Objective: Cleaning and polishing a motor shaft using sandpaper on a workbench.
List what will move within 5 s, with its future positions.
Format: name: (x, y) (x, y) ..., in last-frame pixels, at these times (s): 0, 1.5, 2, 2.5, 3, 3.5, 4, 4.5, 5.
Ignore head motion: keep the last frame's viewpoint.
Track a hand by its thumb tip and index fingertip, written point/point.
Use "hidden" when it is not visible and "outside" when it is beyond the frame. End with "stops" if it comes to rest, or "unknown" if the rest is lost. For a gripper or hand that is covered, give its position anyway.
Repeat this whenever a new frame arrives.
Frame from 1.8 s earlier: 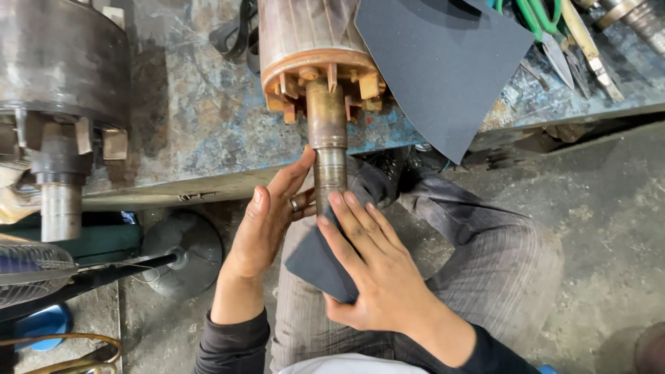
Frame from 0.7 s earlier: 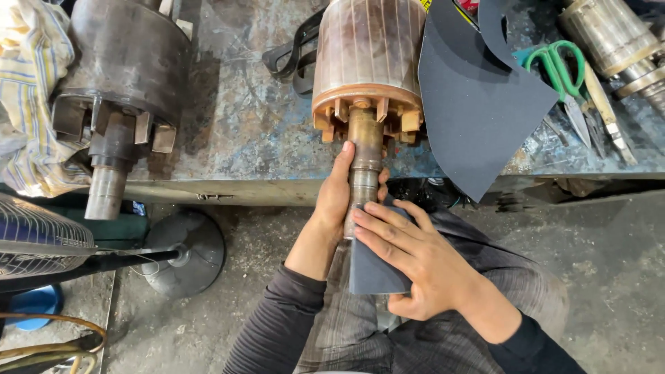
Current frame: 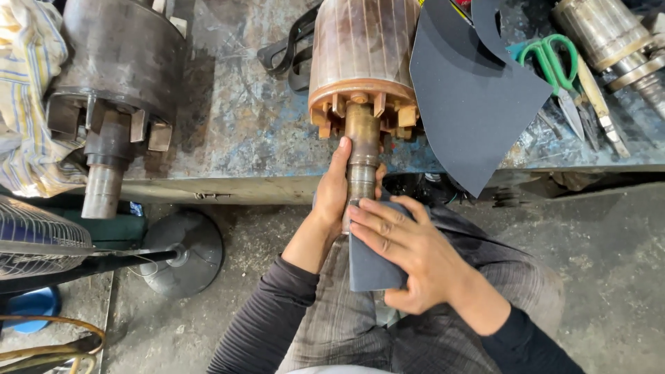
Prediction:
folded gray sandpaper piece: (376, 256) (381, 264) (386, 268) (381, 271) (374, 257) (387, 255) (411, 249) (411, 251) (403, 254)
left hand: (345, 137)/(381, 154) (343, 140)/(380, 156) (345, 141)/(380, 155) (336, 158)/(388, 147) (337, 161)/(389, 151) (348, 164)/(398, 154) (354, 164)/(404, 160) stops
right hand: (380, 284)/(352, 224) (387, 292)/(346, 238) (386, 307)/(339, 254) (380, 310)/(332, 258) (376, 291)/(334, 236) (380, 292)/(345, 236) (408, 288)/(364, 229) (406, 282)/(370, 229) (398, 283)/(373, 226)

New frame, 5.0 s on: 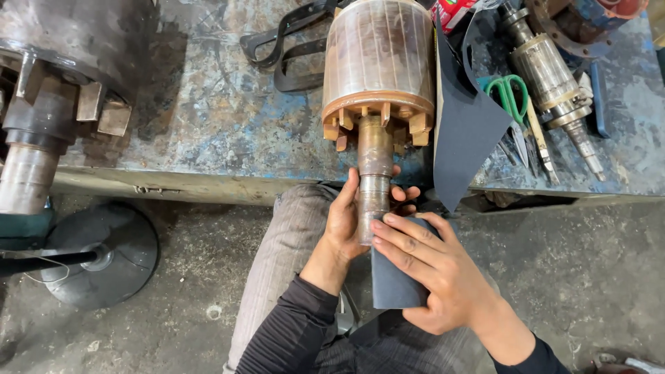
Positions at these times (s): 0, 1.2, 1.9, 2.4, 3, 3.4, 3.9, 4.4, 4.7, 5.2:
folded gray sandpaper piece: (403, 268) (406, 265) (413, 265) (374, 261) (370, 261) (393, 277) (395, 275) stops
left hand: (354, 171)/(398, 171) (369, 188)/(400, 172) stops
right hand: (396, 297)/(375, 240) (396, 295)/(380, 238) (412, 299)/(391, 236) (366, 291)/(344, 237) (363, 286)/(344, 236) (389, 309)/(380, 244) (388, 306)/(385, 242) (390, 295)/(393, 234) (392, 299)/(394, 235) (394, 308)/(396, 232)

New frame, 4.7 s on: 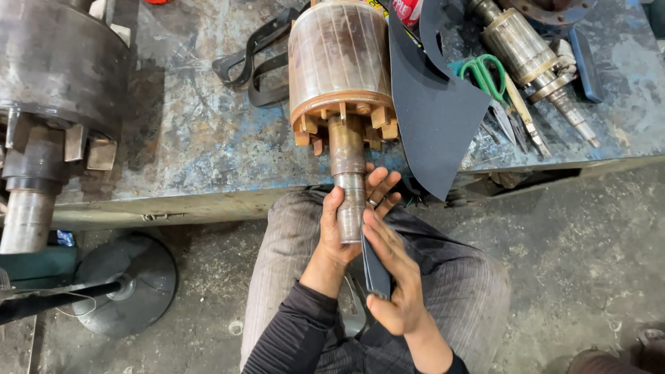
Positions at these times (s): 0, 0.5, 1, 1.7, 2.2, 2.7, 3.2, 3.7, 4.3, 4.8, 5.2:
folded gray sandpaper piece: (375, 265) (370, 264) (375, 283) (360, 285) (358, 280) (356, 276) (354, 270) (353, 283) (354, 280) (352, 277) (367, 327)
left hand: (339, 189)/(372, 168) (339, 188)/(372, 168) (339, 189)/(371, 168) (340, 191)/(372, 172) (341, 190)/(372, 171) (342, 190)/(373, 172) (346, 191)/(374, 175) (343, 190)/(374, 180) (342, 192)/(374, 179) (343, 192)/(375, 182) (317, 274)/(329, 252)
right hand: (367, 290)/(366, 228) (365, 298)/(367, 224) (367, 314)/(374, 234) (349, 314)/(374, 235) (350, 305)/(357, 239) (343, 300)/(337, 237) (344, 296)/(324, 236) (345, 313)/(331, 250) (348, 318)/(343, 242) (341, 295)/(341, 232) (387, 341)/(366, 286)

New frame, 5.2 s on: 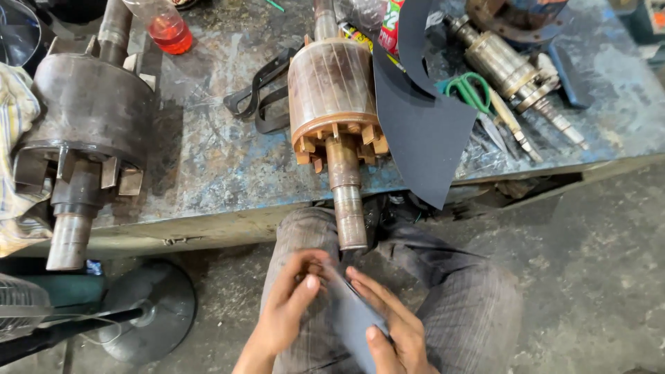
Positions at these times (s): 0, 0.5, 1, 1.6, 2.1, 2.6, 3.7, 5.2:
folded gray sandpaper piece: (355, 317) (350, 276) (348, 245) (344, 252) (328, 257) (321, 255) (327, 255) (308, 264)
left hand: (314, 276)/(326, 258) (355, 281)/(330, 222) (362, 254)/(337, 207) (350, 267)/(346, 220) (344, 280)/(346, 226) (349, 279)/(346, 221) (347, 278)/(341, 220) (349, 263)/(354, 220)
right hand: (373, 328)/(356, 281) (345, 319)/(358, 279) (406, 230)/(392, 217) (344, 153)/(324, 148) (342, 157)/(322, 160) (341, 158)/(322, 162) stops

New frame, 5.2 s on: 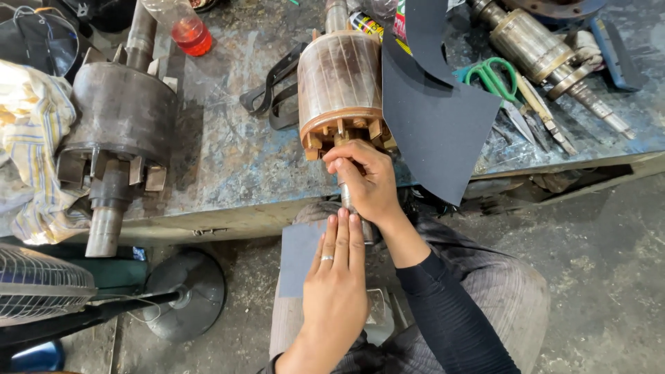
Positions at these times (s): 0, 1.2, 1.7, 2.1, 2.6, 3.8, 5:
folded gray sandpaper piece: (310, 262) (308, 255) (323, 255) (346, 263) (346, 257) (363, 266) (363, 278)
left hand: (351, 262)/(354, 219) (366, 262)/(368, 221) (345, 275)/(349, 221) (345, 271)/(340, 219) (352, 273)/(333, 218) (355, 269)/(338, 225) (341, 264)/(343, 223)
right hand: (338, 157)/(324, 164) (359, 155)/(324, 162) (354, 158)/(324, 165) (348, 160)/(321, 165) (345, 164)/(321, 164) (345, 160)/(322, 164) (348, 156)/(326, 163)

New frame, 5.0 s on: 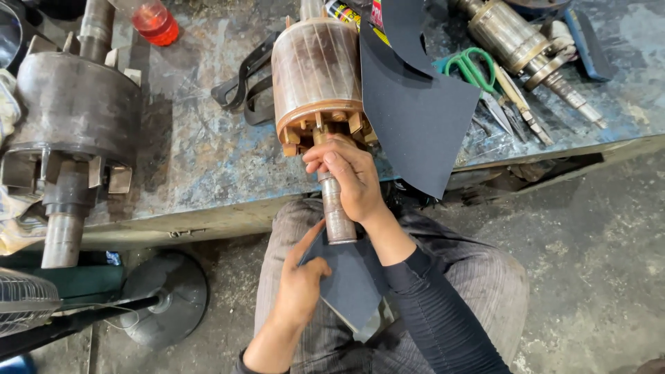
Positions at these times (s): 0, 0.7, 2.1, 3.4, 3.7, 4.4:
folded gray sandpaper piece: (348, 278) (348, 273) (298, 281) (322, 257) (259, 224) (307, 266)
copper-colored motor rotor with shaft: (321, 106) (319, 106) (292, 111) (217, 119) stops
left hand: (324, 265)/(326, 222) (329, 260)/(328, 223) (280, 270)/(294, 230) (196, 270)/(206, 263) (225, 210)/(252, 202) (232, 198)/(265, 195)
right hand: (328, 153)/(305, 161) (323, 157)/(300, 163) (269, 158)/(263, 177) (325, 268)/(321, 236) (280, 247)/(231, 225) (314, 272)/(308, 232)

